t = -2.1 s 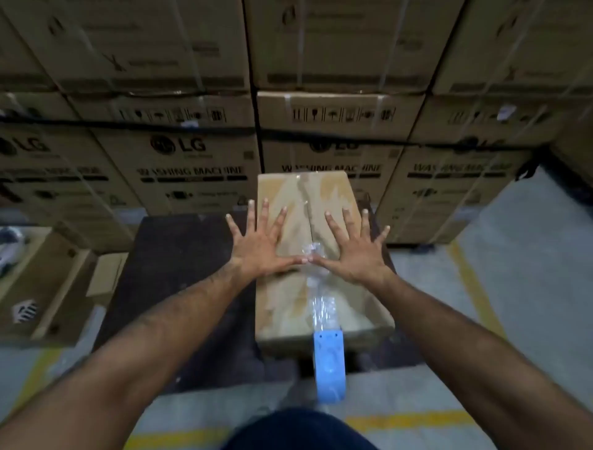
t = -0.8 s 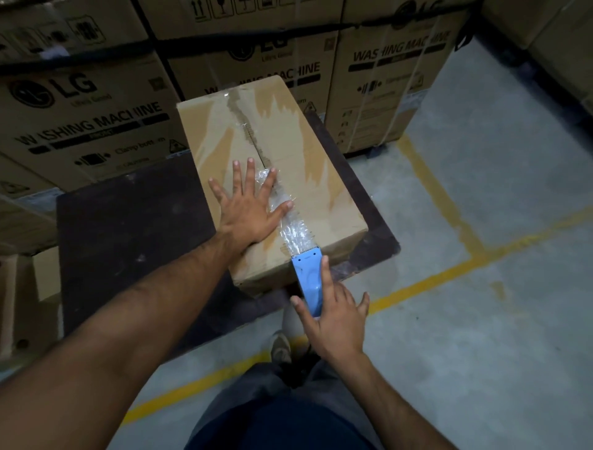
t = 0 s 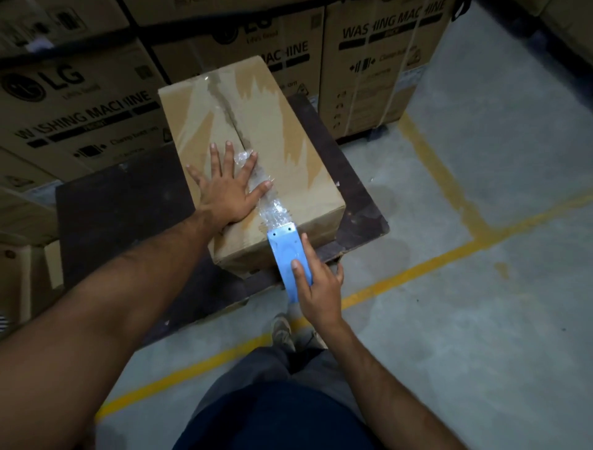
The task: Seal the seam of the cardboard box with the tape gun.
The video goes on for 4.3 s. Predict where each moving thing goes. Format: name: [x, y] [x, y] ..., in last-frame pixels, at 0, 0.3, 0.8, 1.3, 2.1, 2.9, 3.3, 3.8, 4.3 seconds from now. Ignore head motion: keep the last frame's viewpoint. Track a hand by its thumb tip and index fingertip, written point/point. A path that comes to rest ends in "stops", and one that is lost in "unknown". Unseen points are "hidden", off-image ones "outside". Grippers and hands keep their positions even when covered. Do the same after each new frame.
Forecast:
blue tape gun with clear tape roll: [290, 261] [291, 261] [292, 264] [295, 271] [304, 285] [306, 283] [307, 279] [310, 297] [304, 282]
right hand: [298, 260]/[308, 235] [296, 262]/[305, 235] [295, 263]/[303, 243] [299, 270]/[301, 250] [309, 281]/[312, 262] [318, 261]/[312, 264] [314, 263]/[309, 259] [320, 275]/[314, 267] [313, 274]/[312, 256]

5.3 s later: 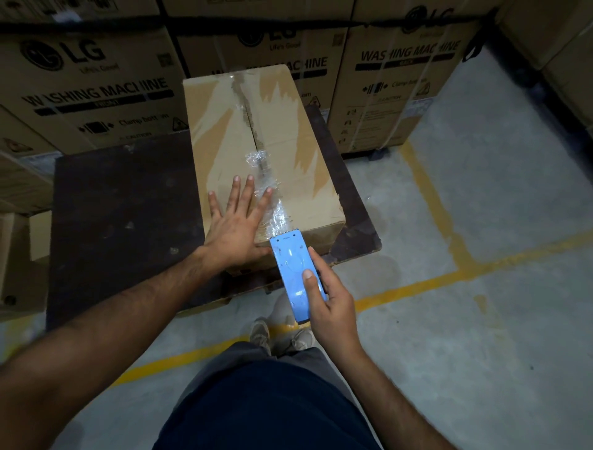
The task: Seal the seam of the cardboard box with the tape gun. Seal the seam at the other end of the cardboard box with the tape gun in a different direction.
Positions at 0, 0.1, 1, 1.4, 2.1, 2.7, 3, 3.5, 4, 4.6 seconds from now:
blue tape gun with clear tape roll: [297, 275] [297, 270] [234, 162] [229, 158] [246, 151] [256, 148] [251, 154] [252, 157] [257, 150] [256, 153]
left hand: [279, 249]/[266, 187] [278, 246]/[263, 187] [254, 172]/[255, 118] [246, 177]/[217, 109] [253, 162]/[232, 160] [255, 141]/[257, 173] [255, 134]/[261, 160] [249, 138]/[236, 145] [269, 152]/[263, 147] [270, 167]/[259, 144]
right hand: [310, 272]/[312, 250] [309, 268]/[310, 246] [246, 156]/[238, 125] [244, 141]/[230, 117] [224, 132]/[236, 101] [243, 117]/[241, 100] [232, 116]/[232, 110] [228, 120]/[233, 117] [231, 99]/[239, 100] [227, 94]/[233, 92]

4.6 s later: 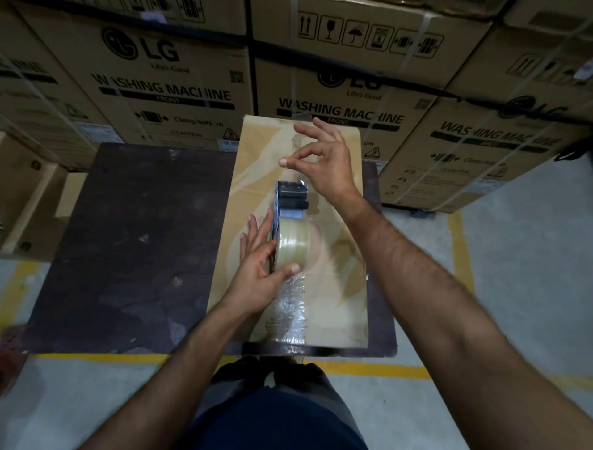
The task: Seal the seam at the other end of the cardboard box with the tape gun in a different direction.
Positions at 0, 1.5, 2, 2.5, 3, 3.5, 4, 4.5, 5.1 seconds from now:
blue tape gun with clear tape roll: [293, 227] [285, 222] [285, 222] [285, 222] [285, 222] [285, 222] [285, 222] [285, 222] [280, 215]
left hand: [301, 266]/[297, 236] [281, 173]/[278, 168] [279, 175]/[281, 171] [279, 173]/[282, 168] [273, 183]/[286, 175] [285, 178]/[281, 178] [279, 175]/[277, 181] [251, 185]/[257, 147] [258, 219]/[252, 193]
right hand: [282, 161]/[290, 158] [276, 165]/[283, 157] [284, 181]/[284, 171] [283, 176]/[287, 171] [282, 180]/[283, 174] [283, 180]/[287, 176] [292, 179]/[287, 181] [293, 172]/[305, 142] [268, 222]/[273, 190]

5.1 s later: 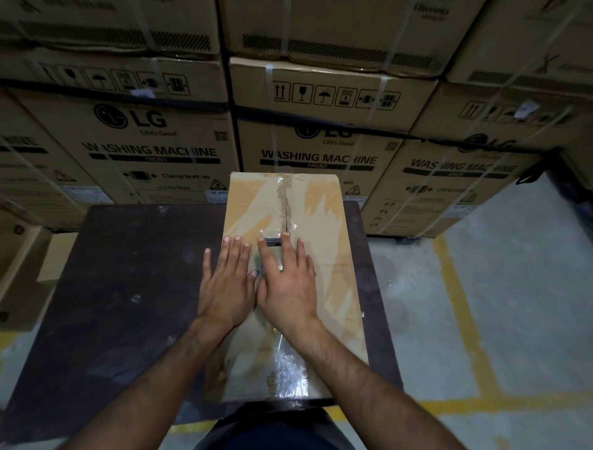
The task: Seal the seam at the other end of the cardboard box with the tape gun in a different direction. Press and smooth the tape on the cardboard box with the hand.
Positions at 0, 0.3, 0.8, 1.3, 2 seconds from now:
blue tape gun with clear tape roll: [272, 264] [328, 243] [370, 293] [365, 312] [367, 318]
left hand: [251, 271]/[243, 245] [262, 285]/[250, 255] [263, 287]/[251, 256] [263, 285]/[250, 253] [267, 290]/[252, 254]
right hand: [261, 274]/[264, 243] [338, 251]/[341, 210] [375, 296]/[377, 271] [353, 309]/[358, 286] [288, 286]/[302, 249]

